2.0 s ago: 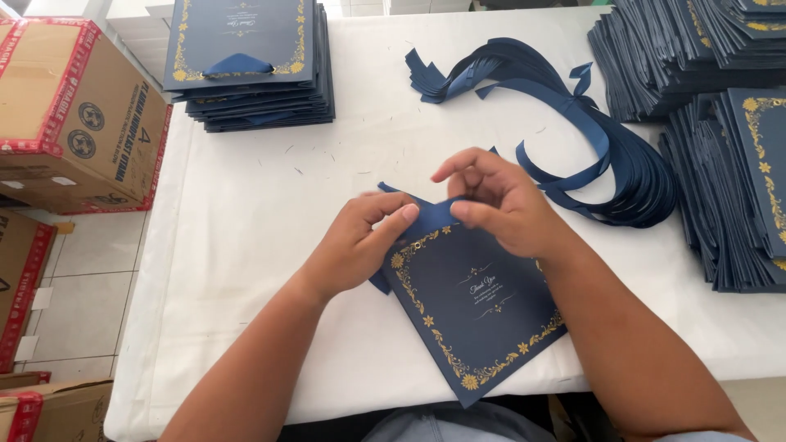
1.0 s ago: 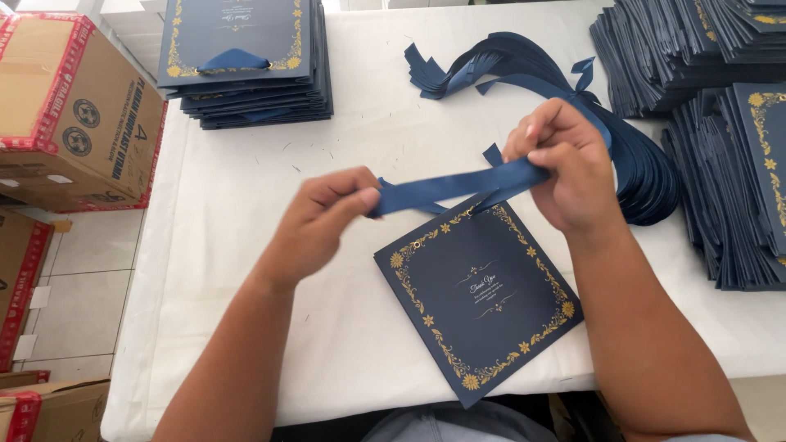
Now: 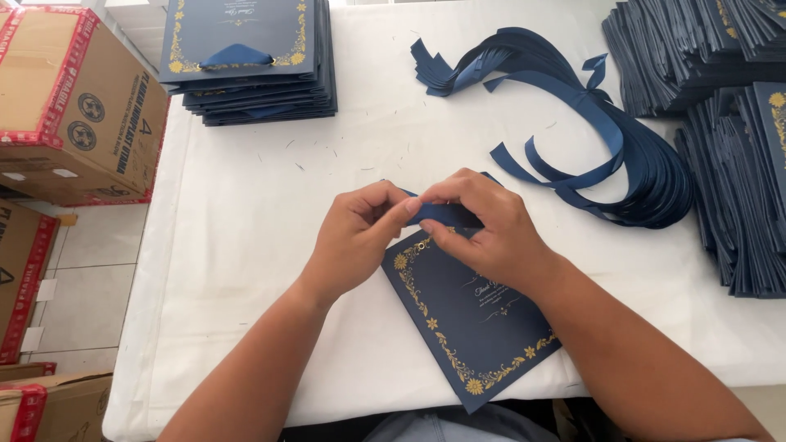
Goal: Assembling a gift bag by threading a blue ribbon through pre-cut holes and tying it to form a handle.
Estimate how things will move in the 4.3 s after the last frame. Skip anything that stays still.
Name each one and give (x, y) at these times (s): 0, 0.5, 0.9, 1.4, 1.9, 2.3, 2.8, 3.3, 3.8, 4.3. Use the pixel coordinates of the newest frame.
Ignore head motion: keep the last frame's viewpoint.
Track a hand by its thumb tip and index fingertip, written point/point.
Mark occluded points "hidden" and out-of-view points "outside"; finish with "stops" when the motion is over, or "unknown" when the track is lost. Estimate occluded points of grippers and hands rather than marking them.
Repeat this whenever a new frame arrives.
left hand: (415, 201)/(417, 222) (419, 209)/(423, 202) (418, 208)/(424, 203) (421, 209)/(425, 201) (419, 213)/(425, 205) (415, 214)/(420, 211) (413, 220)/(423, 212) (415, 210)/(420, 206) stops
right hand: (423, 220)/(424, 196) (432, 208)/(432, 208) (435, 207)/(433, 212) (437, 207)/(435, 207) (437, 209)/(434, 211) (430, 209)/(430, 214) (431, 207)/(428, 210) (432, 203)/(431, 206) (425, 203)/(425, 202) (425, 200)/(425, 206)

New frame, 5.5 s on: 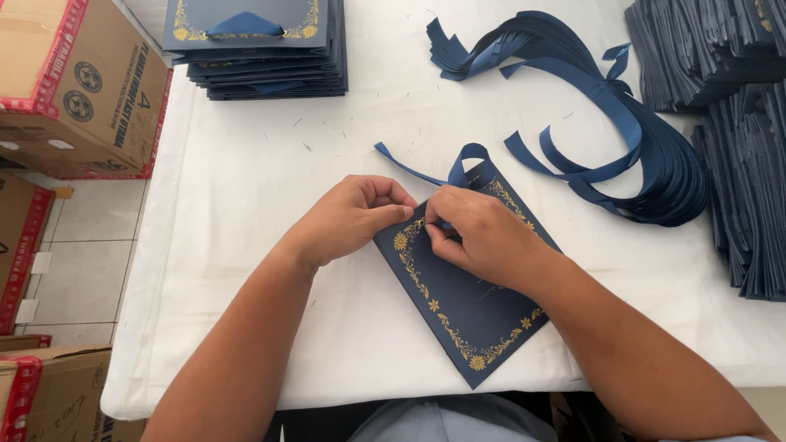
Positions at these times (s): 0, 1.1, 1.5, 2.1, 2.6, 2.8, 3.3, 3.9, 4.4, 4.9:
navy gift bag with gold floral border: (479, 275) (479, 271) (480, 272) (478, 276) (483, 276) (482, 285) (472, 293) (473, 286) (454, 310) (458, 304)
blue satin ribbon: (459, 172) (459, 169) (459, 168) (455, 169) (441, 236) (437, 246) (422, 235) (435, 225) (452, 241) (450, 243)
left hand: (413, 217)/(418, 218) (406, 216)/(426, 215) (407, 222)/(428, 214) (410, 223)/(419, 212) (409, 226)/(417, 207) (400, 227)/(403, 198) (315, 160)/(317, 139) (386, 285)/(374, 246) (428, 222)/(406, 217) (421, 203)/(420, 195)
right hand: (426, 225)/(434, 228) (426, 220)/(432, 221) (428, 222)/(437, 223) (428, 228)/(431, 230) (420, 270)/(423, 205) (417, 283)/(423, 223) (407, 291)/(412, 221) (483, 197)/(476, 183) (461, 215)/(471, 212) (468, 156)/(475, 160)

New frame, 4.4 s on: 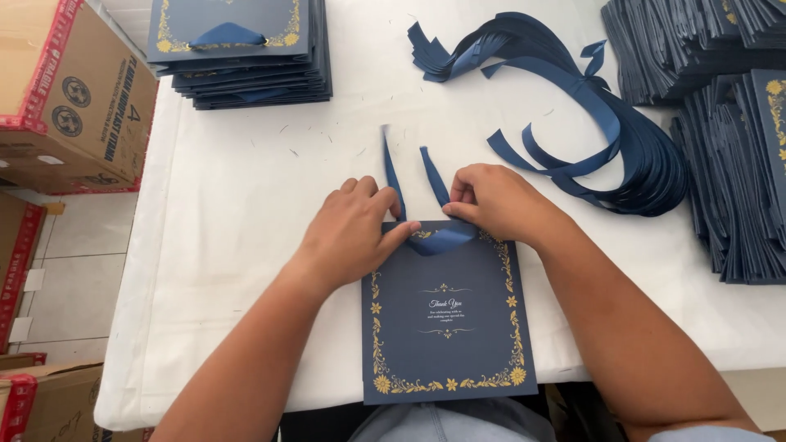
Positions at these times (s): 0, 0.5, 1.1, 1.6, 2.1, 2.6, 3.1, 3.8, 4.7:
navy gift bag with gold floral border: (445, 307) (448, 301) (447, 308) (447, 308) (447, 308) (455, 297) (453, 275) (447, 273) (446, 272)
blue satin ribbon: (440, 239) (438, 241) (425, 234) (430, 236) (428, 232) (435, 224) (426, 203) (415, 205) (416, 204)
left hand: (414, 221)/(394, 217) (408, 203)/(407, 195) (378, 182)/(368, 135) (391, 208)/(361, 209) (369, 201)/(363, 208) (391, 151)/(385, 143) (404, 103)/(407, 98) (388, 98)/(386, 97) (372, 82)/(378, 99)
right hand: (447, 213)/(457, 210) (452, 155)/(460, 158) (444, 155)/(449, 157) (440, 198)/(443, 197) (448, 176)/(446, 182) (433, 148)/(435, 151) (472, 85)/(417, 73) (391, 102)/(399, 78) (386, 105)/(382, 102)

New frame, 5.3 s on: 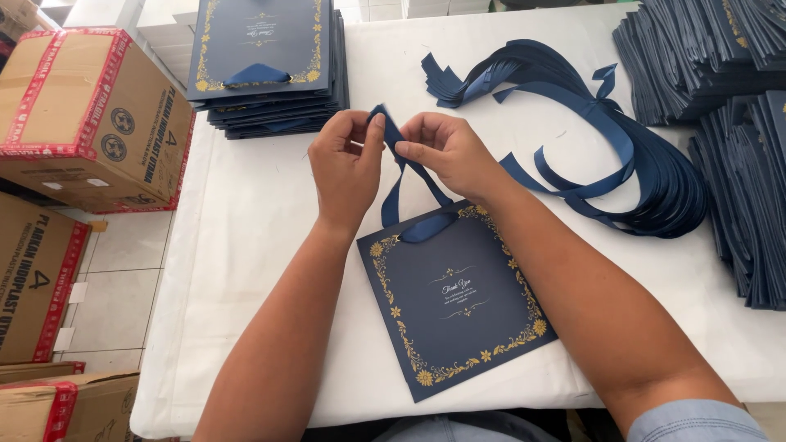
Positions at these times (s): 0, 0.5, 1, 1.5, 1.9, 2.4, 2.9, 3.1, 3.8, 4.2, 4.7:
navy gift bag with gold floral border: (454, 290) (444, 290) (407, 283) stops
blue satin ribbon: (426, 226) (414, 227) (401, 218) (399, 219) stops
left hand: (376, 113)/(385, 126) (337, 139)/(340, 152) (328, 143)/(330, 151) (328, 131)/(328, 143) (372, 104)/(368, 119) (375, 100)/(371, 114) (384, 110)/(384, 122) (379, 107)/(377, 117) (370, 107)/(369, 112) (375, 110)/(367, 110) (387, 147)/(391, 127)
right hand: (396, 143)/(396, 140) (442, 212)/(441, 208) (441, 216)/(435, 210) (435, 216)/(437, 212) (397, 127)/(378, 109) (401, 128)/(394, 127) (385, 148)/(393, 138) (387, 141)/(392, 139) (393, 144)/(391, 126) (390, 146)/(390, 136) (385, 156)/(382, 149)

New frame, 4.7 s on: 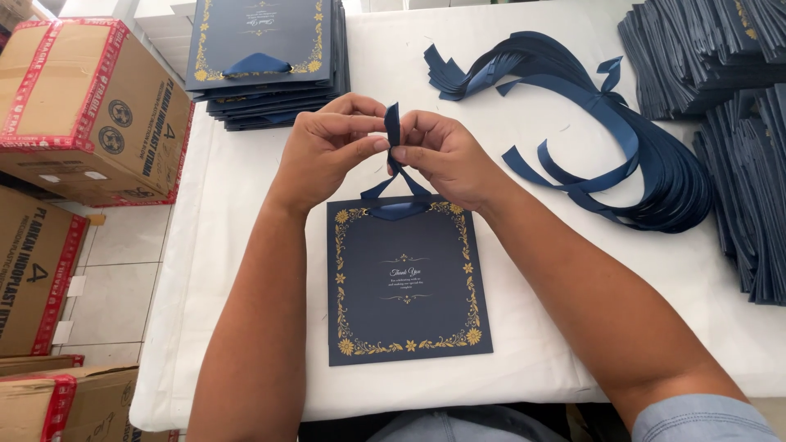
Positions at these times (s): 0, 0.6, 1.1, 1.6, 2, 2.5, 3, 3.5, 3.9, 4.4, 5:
navy gift bag with gold floral border: (407, 276) (407, 276) (408, 235) (434, 202) (426, 206) (412, 225) (410, 227) (412, 228) (412, 229) (413, 229) (420, 229)
blue satin ribbon: (398, 210) (398, 208) (387, 123) (411, 121) (396, 144) (394, 140) (396, 141) (406, 144) (403, 147) (410, 145) (413, 133)
left hand: (392, 139)/(396, 119) (389, 105)/(397, 107) (346, 87)/(360, 90) (381, 110)/(392, 115) (388, 143)/(392, 140) (385, 130)/(332, 37) (389, 128)/(350, 48) (393, 136)/(359, 60) (375, 129)/(346, 54) (395, 116)/(372, 75) (403, 116)/(411, 113)
right hand: (389, 149)/(387, 141) (383, 147)/(410, 114) (378, 147)/(394, 153) (416, 111)/(412, 121) (398, 129)/(397, 139) (400, 135)/(403, 146) (397, 135)/(393, 141) (402, 137)/(397, 130) (407, 132)/(405, 139) (410, 127)/(411, 133) (420, 118)/(422, 119)

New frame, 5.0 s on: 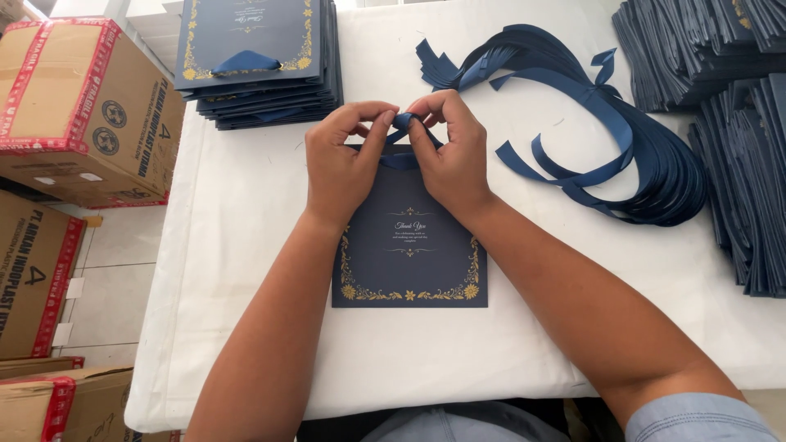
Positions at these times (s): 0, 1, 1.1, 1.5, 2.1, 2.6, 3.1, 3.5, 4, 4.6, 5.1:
navy gift bag with gold floral border: (410, 226) (416, 230) (416, 230) (417, 233) (417, 238) (414, 244) (422, 248) (416, 245) (403, 247) stops
blue satin ribbon: (402, 129) (399, 122) (399, 120) (396, 122) (395, 121) (398, 125) (393, 114) (405, 139) (397, 166) stops
left hand: (391, 111)/(400, 108) (389, 113)/(397, 111) (388, 110)/(396, 109) (382, 107)/(394, 105) (387, 107)/(393, 109) (390, 110)/(395, 109) (382, 101)/(391, 94) (398, 127)/(408, 102) (394, 124)/(407, 138) (402, 125)/(410, 150) (388, 130)/(395, 108)
right hand: (409, 113)/(411, 114) (404, 116)/(402, 120) (398, 113)/(395, 118) (400, 116)/(397, 121) (403, 119)/(394, 128) (406, 124)/(401, 133) (403, 115)/(394, 120) (400, 113)/(403, 111) (387, 129)/(390, 104) (389, 124)/(398, 121) (402, 107)/(404, 109)

